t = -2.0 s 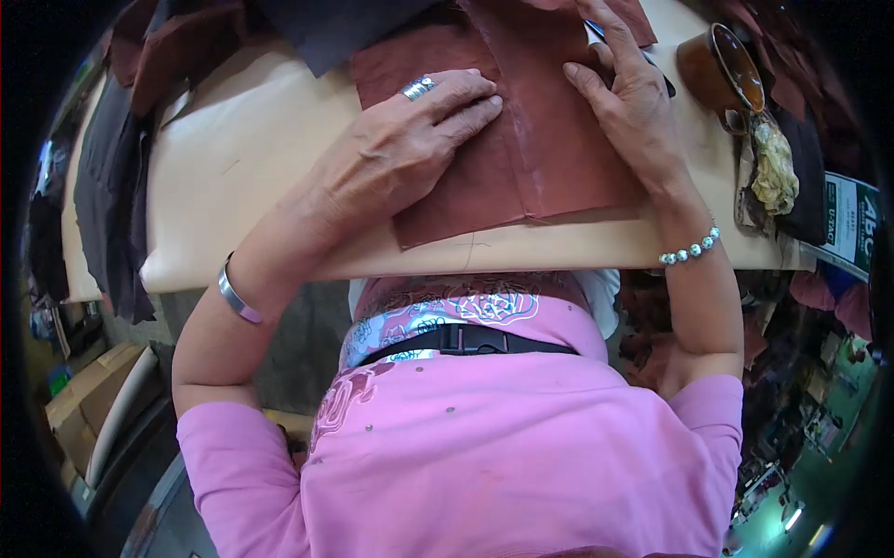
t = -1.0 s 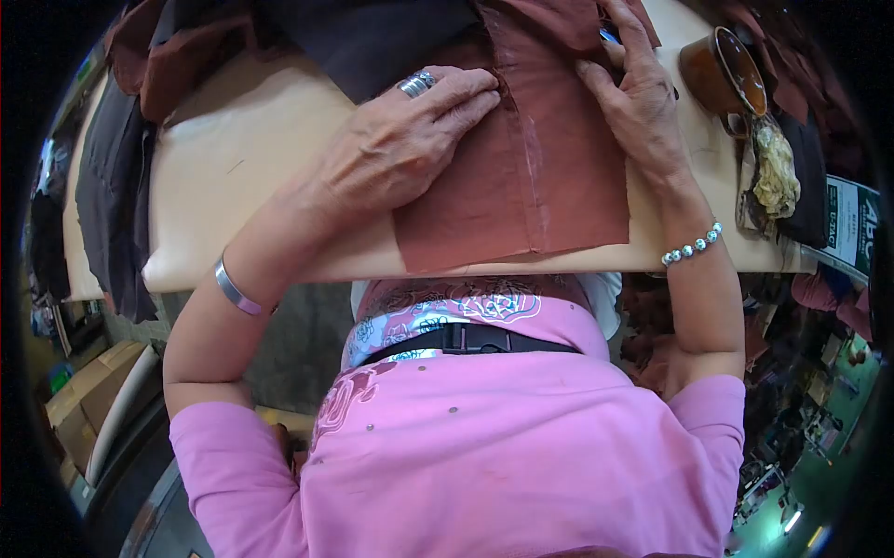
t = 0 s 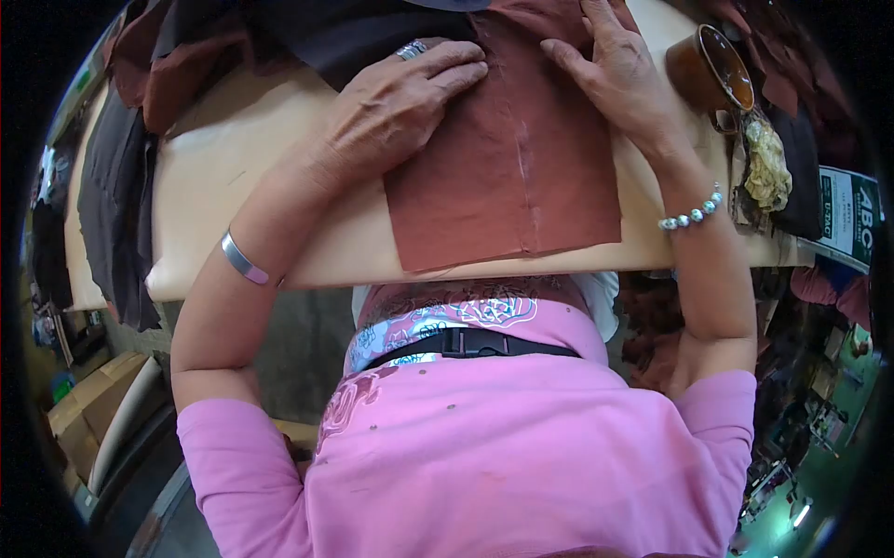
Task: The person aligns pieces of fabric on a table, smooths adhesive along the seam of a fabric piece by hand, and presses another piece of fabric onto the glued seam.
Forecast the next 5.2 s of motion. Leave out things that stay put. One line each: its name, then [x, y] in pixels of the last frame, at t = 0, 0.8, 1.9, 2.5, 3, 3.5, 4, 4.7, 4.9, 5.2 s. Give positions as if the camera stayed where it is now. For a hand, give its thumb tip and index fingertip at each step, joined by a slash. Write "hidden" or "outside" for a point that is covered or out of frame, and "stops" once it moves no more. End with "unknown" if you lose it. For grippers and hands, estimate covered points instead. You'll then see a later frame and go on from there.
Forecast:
rust-brown garment piece with dark lining: [468, 105] [460, 105] [452, 89] [450, 84] [451, 82] [445, 84] [451, 82] [434, 68] stops
left hand: [440, 89]/[484, 66] [433, 76]/[490, 63] [459, 39]/[488, 25] outside outside outside outside outside stops
right hand: [569, 46]/outside [562, 36]/outside [523, 53]/[507, 10] [502, 67]/[490, 54] [507, 64]/[481, 37] [500, 61]/[479, 23] [531, 141]/[517, 119] [522, 206]/[494, 162] [518, 196]/[486, 151] [521, 191]/[492, 150]

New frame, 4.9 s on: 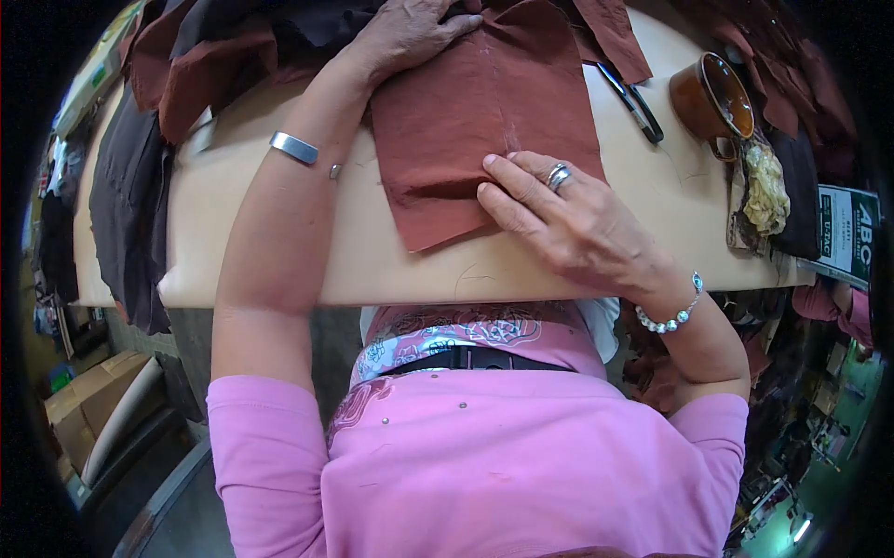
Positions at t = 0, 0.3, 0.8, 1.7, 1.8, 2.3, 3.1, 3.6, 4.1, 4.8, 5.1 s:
rust-brown garment piece with dark lining: [447, 98] [447, 100] [440, 99] [462, 92] [460, 94] [460, 95] [447, 107] [449, 111] [452, 120] [458, 132] [459, 131]
left hand: [474, 19]/[468, 7] [475, 19]/[469, 7] [474, 20]/[469, 9] [466, 21]/outside [460, 22]/[454, 1] [447, 16]/[446, 5] stops
right hand: [523, 226]/[494, 184] [526, 223]/[500, 184] [509, 234]/[491, 206] [722, 137]/[736, 95] [719, 141]/[728, 96] [730, 142]/[743, 109] [512, 51]/[475, 28] [528, 107]/[487, 94] [541, 158]/[487, 127] [525, 262]/[507, 211] [547, 277]/[513, 245]

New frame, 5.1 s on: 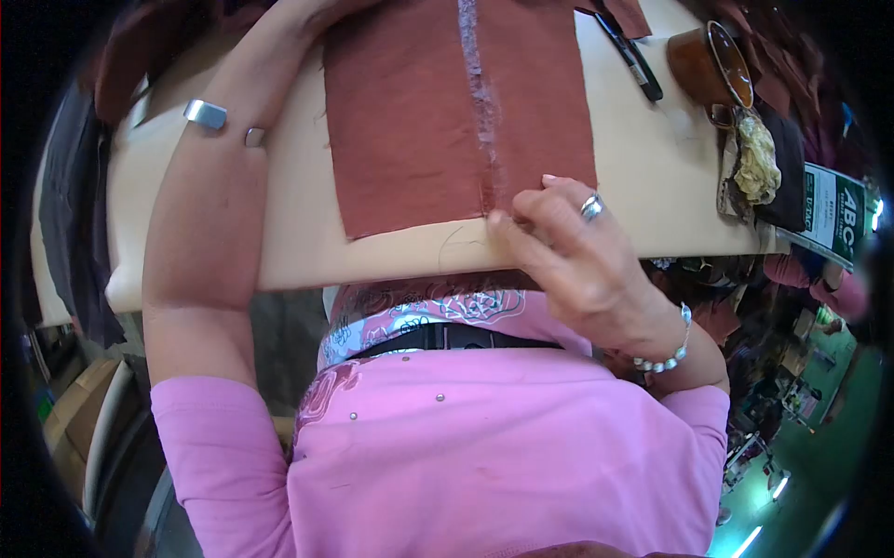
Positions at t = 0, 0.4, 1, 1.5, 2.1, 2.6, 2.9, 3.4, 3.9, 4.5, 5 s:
rust-brown garment piece with dark lining: [433, 77] [436, 40] [423, 41] [426, 45] [424, 55] [423, 59] [420, 59] [436, 42] [433, 48] [426, 65] [430, 70]
right hand: [546, 241]/[509, 205] [720, 106]/[732, 64] [703, 59]/[711, 45] outside [504, 15]/[455, 2] [523, 67]/[457, 39] [521, 81]/[462, 53] [709, 102]/[725, 64] [736, 104]/[742, 88] [524, 97]/[467, 85] [537, 198]/[490, 184]

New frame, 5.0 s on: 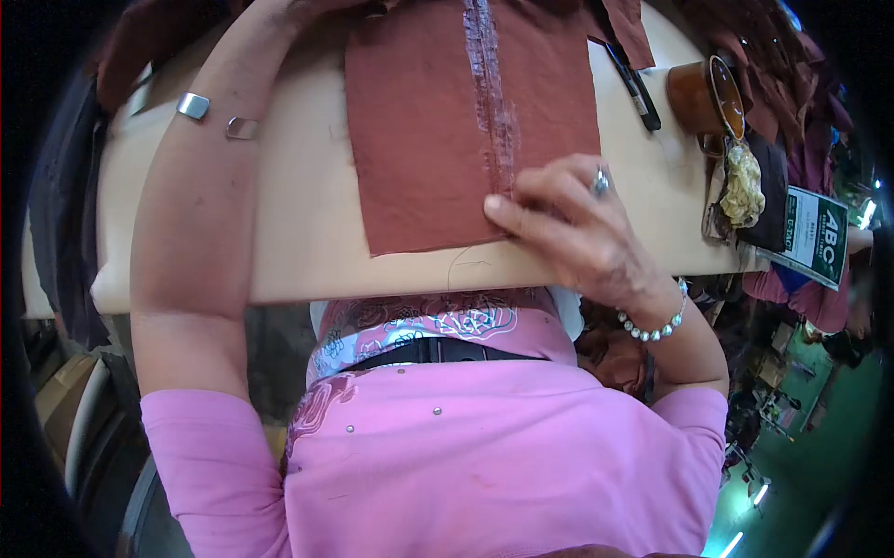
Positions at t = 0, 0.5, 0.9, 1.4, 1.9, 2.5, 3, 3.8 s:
rust-brown garment piece with dark lining: [440, 86] [442, 88] [437, 84] [434, 44] outside [320, 14] [221, 34] [412, 106]
left hand: outside outside outside outside outside [281, 2]/outside [194, 70]/[190, 37] [252, 108]/[268, 78]
right hand: [541, 222]/[499, 208] [531, 231]/[495, 202] [527, 179]/[495, 146] [527, 22]/[479, 0] [619, 4]/outside [644, 18]/outside [597, 19]/outside outside

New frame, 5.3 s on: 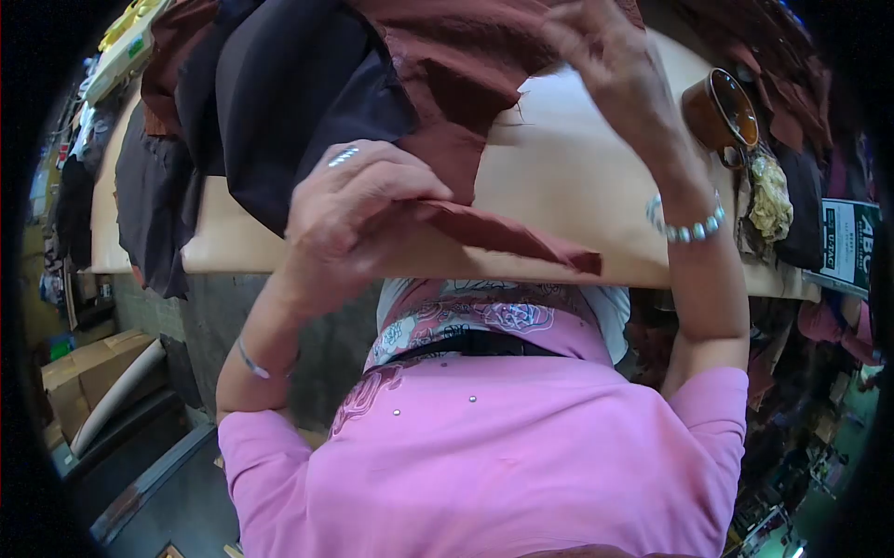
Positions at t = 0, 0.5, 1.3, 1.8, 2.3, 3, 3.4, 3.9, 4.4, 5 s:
rust-brown garment piece with dark lining: [384, 105] [410, 126] [409, 129] [419, 91] [437, 83] [435, 98] [426, 111] [442, 117] [435, 97] [447, 112]
left hand: [421, 221]/[434, 202] [472, 289]/[485, 275] [376, 205]/[399, 174] [408, 84]/[451, 70] [433, 57]/[452, 46] [442, 80]/[433, 27] [407, 122]/[401, 80] [451, 95]/[462, 65] [488, 102]/[460, 41] [497, 138]/[479, 75]
right hand: [556, 45]/outside [513, 58]/outside [485, 44]/outside [458, 25]/outside [507, 24]/outside [508, 26]/outside [525, 56]/outside [509, 12]/outside [538, 28]/outside [566, 83]/[570, 9]

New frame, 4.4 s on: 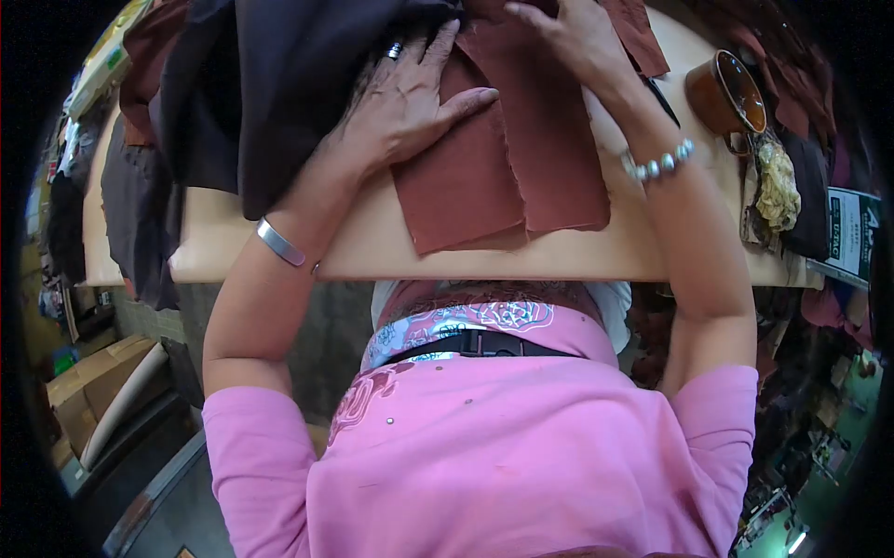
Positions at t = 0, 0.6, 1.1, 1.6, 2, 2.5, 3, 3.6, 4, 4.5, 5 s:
rust-brown garment piece with dark lining: [419, 84] [432, 100] [441, 105] [441, 110] [443, 111] [446, 104] [445, 98] [441, 88] [445, 84] [448, 102] [450, 103]
left hand: [477, 87]/[444, 23] [487, 126]/[465, 58] [481, 192]/[518, 172] [480, 199]/[524, 170] [488, 229]/[543, 213] [470, 176]/[520, 146] [476, 168]/[532, 140] [475, 137]/[518, 122] [473, 163]/[518, 143] [475, 163]/[504, 135] [474, 146]/[512, 116]
right hand: [529, 6]/outside [562, 65]/outside [585, 124]/[592, 41] [602, 160]/[607, 96] [598, 161]/[598, 101] [584, 99]/[575, 28] [593, 99]/[579, 31] [582, 77]/[579, 11] [579, 92]/[578, 25] [585, 95]/[577, 15] [586, 93]/[568, 26]

